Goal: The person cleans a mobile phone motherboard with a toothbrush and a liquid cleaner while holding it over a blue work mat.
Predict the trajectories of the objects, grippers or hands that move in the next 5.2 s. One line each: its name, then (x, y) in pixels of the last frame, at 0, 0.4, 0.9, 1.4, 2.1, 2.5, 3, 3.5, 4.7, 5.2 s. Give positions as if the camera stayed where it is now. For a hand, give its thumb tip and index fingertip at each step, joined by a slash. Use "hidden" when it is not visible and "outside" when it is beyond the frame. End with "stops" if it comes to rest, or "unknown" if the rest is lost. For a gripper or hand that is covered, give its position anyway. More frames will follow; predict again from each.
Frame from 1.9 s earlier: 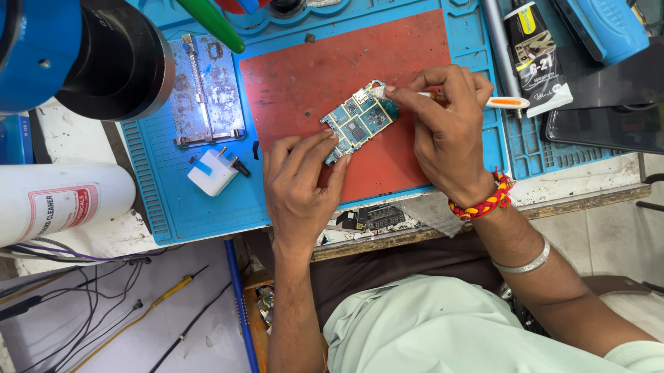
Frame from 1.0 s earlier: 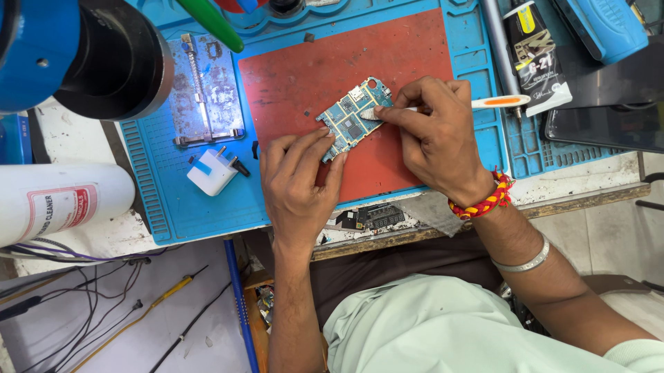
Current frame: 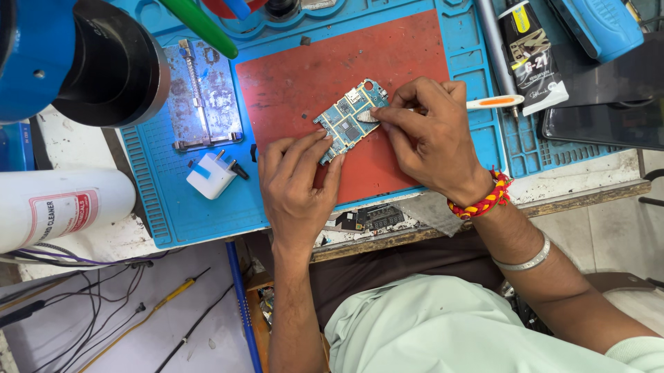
white and orange toothbrush: (438, 109) (439, 111) (439, 113) (442, 114) (441, 116) (438, 117) (440, 116) (440, 118) (435, 123) (422, 132)
right hand: (386, 124)/(375, 117) (379, 123)/(378, 116) (379, 126)/(376, 118) (380, 121)/(379, 114) (379, 122)/(379, 116) (377, 126)/(376, 118) (380, 121)/(378, 114) (378, 126)/(378, 119) (384, 126)/(381, 117) (410, 141)/(375, 124)

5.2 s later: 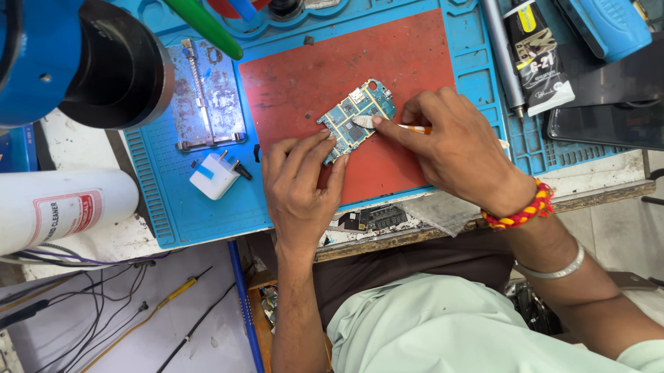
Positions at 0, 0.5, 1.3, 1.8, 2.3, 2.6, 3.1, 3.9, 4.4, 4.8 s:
white and orange toothbrush: (425, 131) (431, 129) (426, 134) (431, 119) (441, 108) (440, 110) (437, 108) (434, 112) (442, 106) (434, 109)
right hand: (413, 140)/(378, 123) (416, 135)/(391, 122) (412, 138)/(387, 127) (416, 126)/(394, 122) (426, 120)/(401, 116) (425, 123)/(399, 118) (419, 121)/(399, 117) stops

